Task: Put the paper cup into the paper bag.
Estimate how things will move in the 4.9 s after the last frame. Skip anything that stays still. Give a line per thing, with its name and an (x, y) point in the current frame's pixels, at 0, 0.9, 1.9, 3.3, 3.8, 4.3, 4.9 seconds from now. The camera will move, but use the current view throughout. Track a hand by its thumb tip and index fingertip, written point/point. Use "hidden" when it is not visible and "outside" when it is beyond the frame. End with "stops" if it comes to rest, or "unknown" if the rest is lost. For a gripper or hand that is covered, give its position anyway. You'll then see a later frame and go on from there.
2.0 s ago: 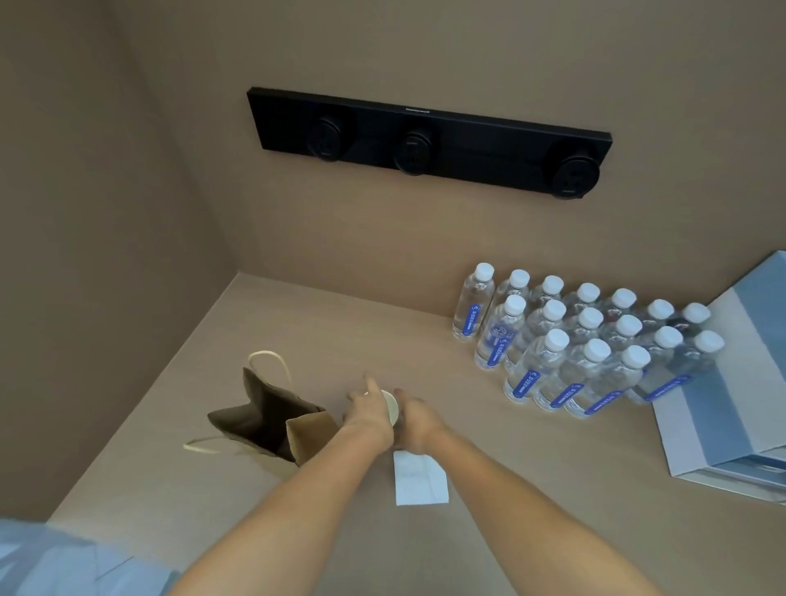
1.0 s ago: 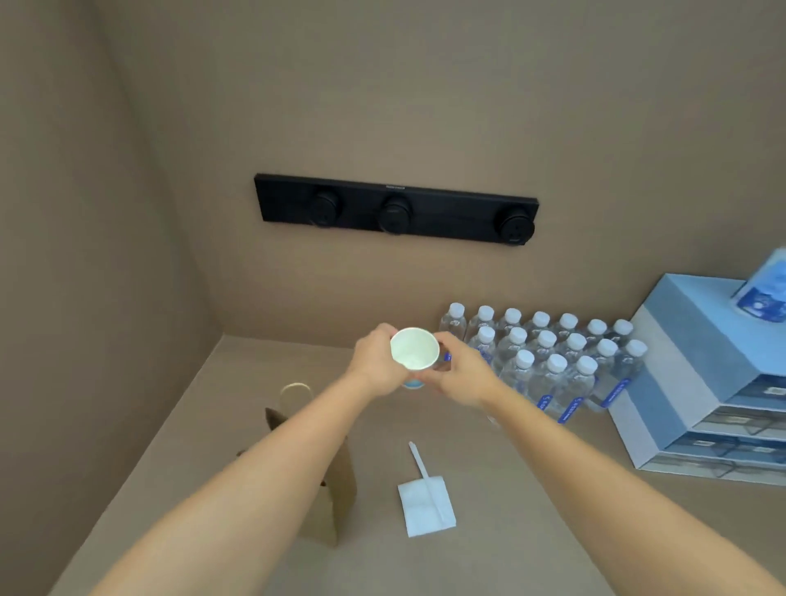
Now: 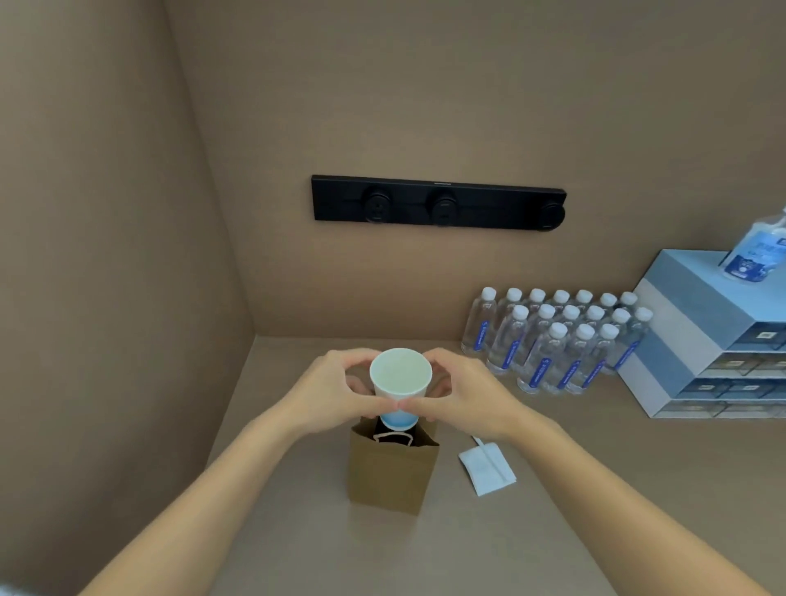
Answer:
white and blue paper cup: (400, 385) (405, 391) (400, 411) hidden hidden hidden hidden
brown paper bag with handles: (392, 462) (392, 462) (392, 462) (392, 451) (391, 441) (380, 448) (394, 441)
left hand: (398, 405)/(399, 362) (406, 418)/(403, 377) (407, 444)/(396, 406) (347, 425)/(347, 433) (354, 428)/(354, 437) (345, 431)/(346, 438) (359, 411)/(367, 411)
right hand: (400, 402)/(407, 366) (404, 415)/(411, 380) (403, 444)/(413, 402) (391, 441)/(388, 445) unknown

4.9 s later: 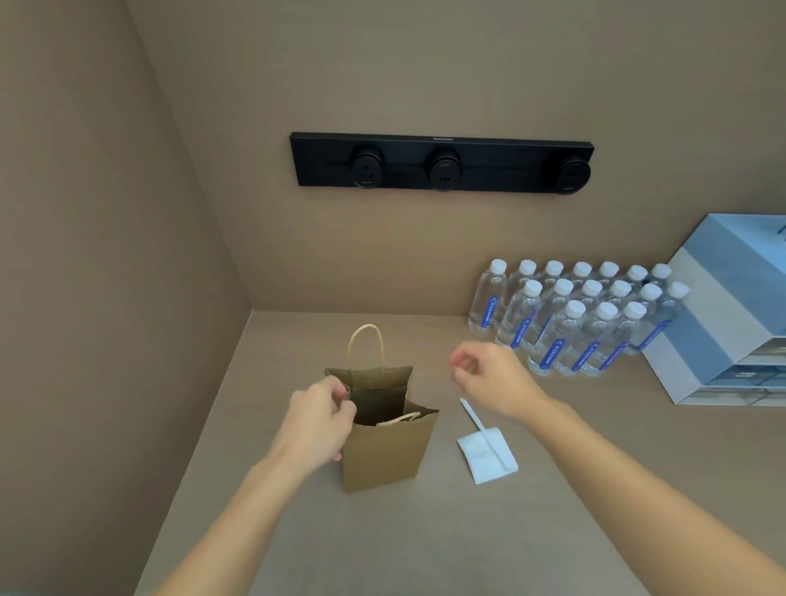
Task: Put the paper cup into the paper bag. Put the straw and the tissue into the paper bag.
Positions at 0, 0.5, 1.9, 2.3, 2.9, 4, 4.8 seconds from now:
white wrapped straw: (483, 430) (480, 422) (467, 394) (414, 348) (379, 431) hidden hidden
white folded tissue: (488, 455) (488, 455) (488, 455) (488, 455) (488, 455) (473, 466) (359, 403)
left hand: (339, 403)/(349, 402) (315, 409)/(329, 441) (297, 473)/(273, 459) (304, 472)/(279, 457) stops
right hand: (460, 369)/(449, 367) (487, 432)/(489, 425) (461, 400)/(463, 409) (400, 361)/(401, 363) (384, 392)/(383, 396) (477, 455)/(468, 447) (395, 388)/(384, 391)

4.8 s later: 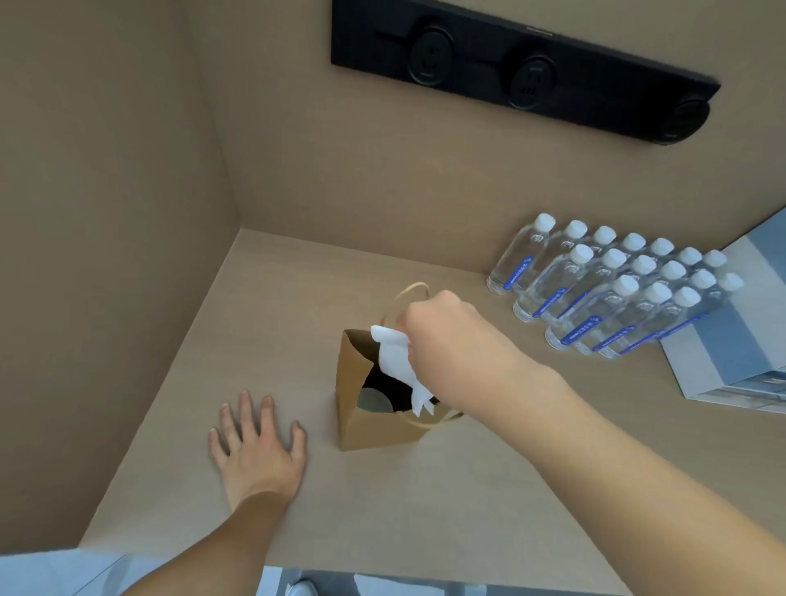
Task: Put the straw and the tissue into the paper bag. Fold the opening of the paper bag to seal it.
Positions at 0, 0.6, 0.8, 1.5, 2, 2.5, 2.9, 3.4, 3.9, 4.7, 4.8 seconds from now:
brown paper bag with handles: (383, 396) (383, 396) (383, 396) (383, 396) (383, 396) (383, 396) (400, 391) (395, 394) stops
white folded tissue: (400, 366) (403, 406) (405, 402) (410, 390) (413, 382) (413, 382) hidden hidden hidden hidden hidden
left hand: (293, 425)/(265, 403) (293, 424)/(265, 399) (293, 424)/(266, 399) (293, 427)/(267, 402) (293, 428)/(266, 406) (319, 404)/(336, 379) (370, 392)/(395, 373) (357, 364)/(352, 349) (344, 370)/(374, 367) (359, 363)/(364, 354) (359, 362)/(363, 354)
right hand: (441, 352)/(433, 356) (406, 366)/(401, 367) (403, 368)/(391, 366) (404, 373)/(396, 371) (425, 351)/(410, 355) (506, 408)/(477, 386) (437, 386)/(429, 375) (436, 372)/(437, 355) (440, 366)/(432, 367) (426, 366)/(428, 360) (424, 365)/(427, 360)

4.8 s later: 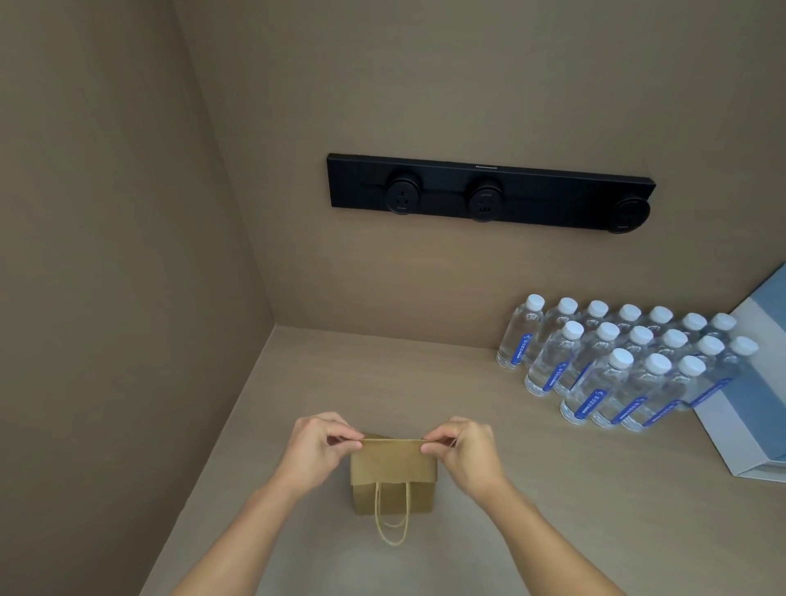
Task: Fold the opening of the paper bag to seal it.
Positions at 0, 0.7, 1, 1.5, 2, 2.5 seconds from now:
left hand: (360, 446)/(363, 439) (374, 483)/(380, 440) (362, 469)/(367, 428) (389, 437)/(390, 437) (367, 427)/(365, 425) (365, 421)/(368, 419)
right hand: (419, 448)/(421, 443) (418, 476)/(419, 452) (422, 471)/(426, 461) (414, 440)/(424, 457) (430, 434)/(419, 437) (432, 432)/(427, 434)

